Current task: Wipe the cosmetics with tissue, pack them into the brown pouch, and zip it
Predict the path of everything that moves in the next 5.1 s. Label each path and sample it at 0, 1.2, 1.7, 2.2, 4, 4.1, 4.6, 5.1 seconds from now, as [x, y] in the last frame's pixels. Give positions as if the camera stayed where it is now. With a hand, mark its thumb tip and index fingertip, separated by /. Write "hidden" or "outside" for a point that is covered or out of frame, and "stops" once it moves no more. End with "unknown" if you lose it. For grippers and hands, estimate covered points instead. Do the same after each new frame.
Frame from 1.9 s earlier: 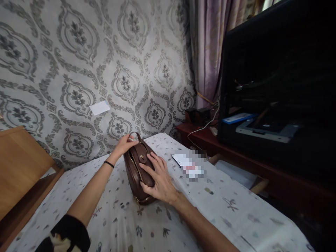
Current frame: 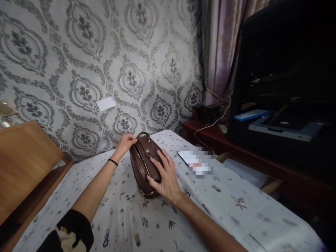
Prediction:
left hand: [137, 140]/[135, 142] [142, 141]/[141, 142] [148, 134]/[147, 138] [150, 137]/[148, 144] unknown
right hand: [149, 174]/[150, 159] [147, 175]/[149, 160] [146, 175]/[149, 160] [146, 175]/[148, 161] [152, 177]/[157, 160] [152, 177]/[156, 161] [151, 178]/[152, 162] [150, 177]/[150, 163]

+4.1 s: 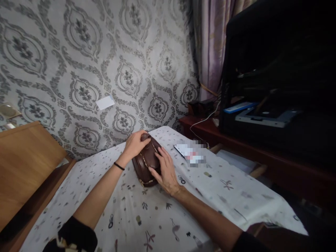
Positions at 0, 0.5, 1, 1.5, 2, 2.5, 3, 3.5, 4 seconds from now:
left hand: [148, 140]/[148, 137] [148, 134]/[145, 138] [151, 140]/[148, 143] [143, 139]/[140, 144] [140, 146]/[138, 150] [143, 152]/[137, 160] [147, 149]/[147, 146] [152, 140]/[150, 145] [153, 142]/[151, 147]
right hand: [150, 166]/[153, 152] [149, 168]/[150, 154] [149, 167]/[148, 154] [151, 164]/[157, 149] [151, 164]/[156, 149] [150, 164]/[155, 149] [159, 159]/[160, 151] [156, 156]/[161, 146] [156, 153]/[159, 146]

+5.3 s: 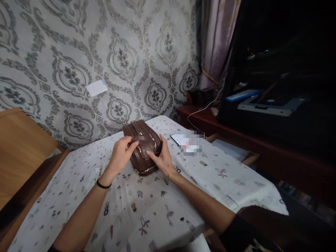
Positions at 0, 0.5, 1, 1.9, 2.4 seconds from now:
left hand: [137, 142]/[133, 149] [137, 141]/[137, 146] [139, 143]/[131, 150] [140, 146]/[132, 154] [154, 142]/[154, 139]
right hand: [146, 151]/[159, 134] [141, 154]/[155, 134] [142, 152]/[154, 134] [145, 153]/[157, 134] [154, 147]/[159, 134]

